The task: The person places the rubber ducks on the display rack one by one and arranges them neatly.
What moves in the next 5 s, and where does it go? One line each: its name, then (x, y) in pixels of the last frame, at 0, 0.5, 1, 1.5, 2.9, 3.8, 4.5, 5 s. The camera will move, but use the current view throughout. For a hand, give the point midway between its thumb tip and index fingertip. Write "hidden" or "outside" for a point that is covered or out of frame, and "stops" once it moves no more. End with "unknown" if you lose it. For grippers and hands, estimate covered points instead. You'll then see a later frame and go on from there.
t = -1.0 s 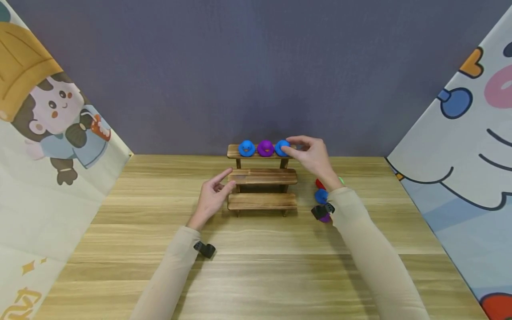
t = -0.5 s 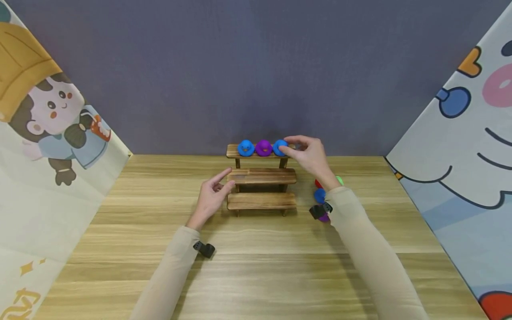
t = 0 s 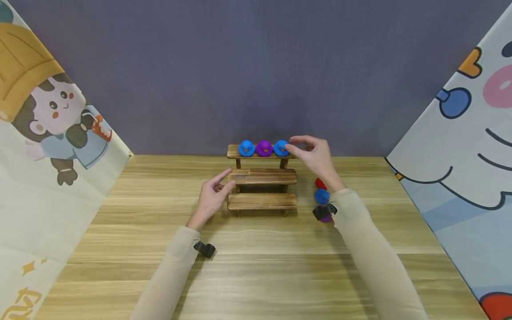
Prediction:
right hand: (290, 143) (301, 148) (312, 160) (323, 172) (345, 207) (345, 211) (348, 206) (345, 201)

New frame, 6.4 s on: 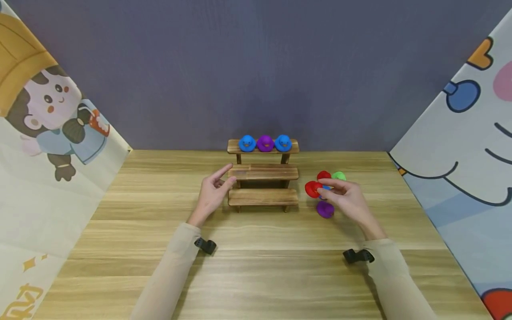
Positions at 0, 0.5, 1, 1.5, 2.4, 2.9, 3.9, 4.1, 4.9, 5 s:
red rubber duck: (314, 188) (306, 187) (303, 185) (303, 184) (288, 176) (278, 174) (260, 170) (258, 169) (249, 168) (249, 168)
right hand: (321, 186) (314, 184) (309, 181) (307, 180) (293, 174) (283, 170) (264, 166) (261, 164) (250, 165) (249, 165)

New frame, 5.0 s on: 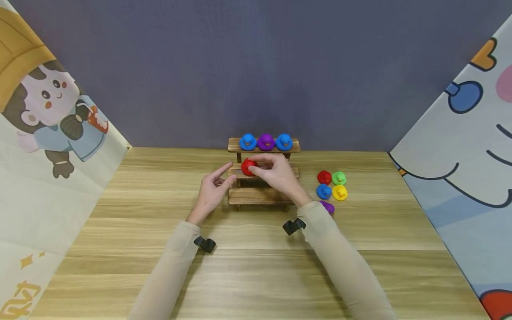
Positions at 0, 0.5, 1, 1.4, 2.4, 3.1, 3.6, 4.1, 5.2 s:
right hand: (250, 164) (249, 165) (253, 162) (263, 161) (299, 164) (329, 172) (340, 176) (345, 182) (348, 189)

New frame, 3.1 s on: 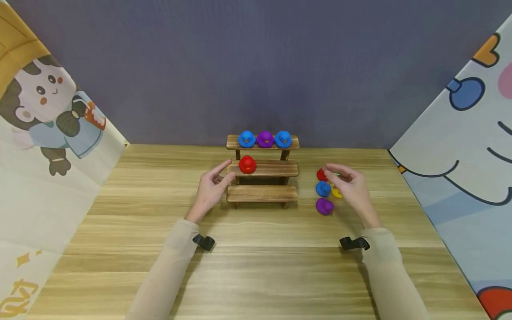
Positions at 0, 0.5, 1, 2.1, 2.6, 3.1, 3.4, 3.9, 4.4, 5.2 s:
yellow rubber duck: (337, 192) (337, 192) (337, 192) (337, 192) (339, 190) (340, 188) (338, 186) (336, 183) (331, 182) (320, 178)
right hand: (329, 170) (340, 174) (345, 180) (348, 187) (347, 187) (348, 185) (347, 183) (345, 179) (339, 178) (328, 175)

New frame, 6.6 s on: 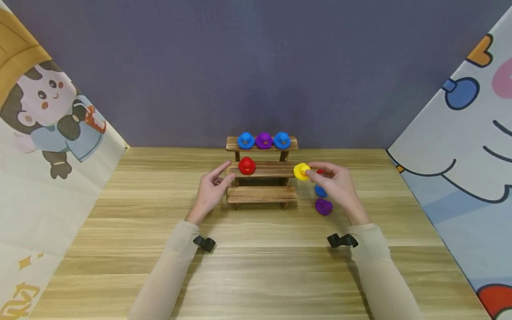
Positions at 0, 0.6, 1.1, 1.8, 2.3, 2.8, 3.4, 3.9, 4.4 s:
yellow rubber duck: (302, 172) (293, 170) (285, 170) (274, 166) (268, 165) stops
right hand: (309, 169) (300, 168) (292, 167) (279, 164) (273, 163) (268, 162) (268, 162) (269, 161) (281, 160)

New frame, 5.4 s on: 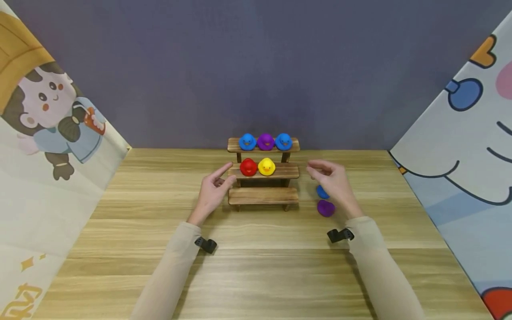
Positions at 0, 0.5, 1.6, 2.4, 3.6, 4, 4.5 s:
right hand: (310, 166) (324, 168) (345, 167) (345, 173) stops

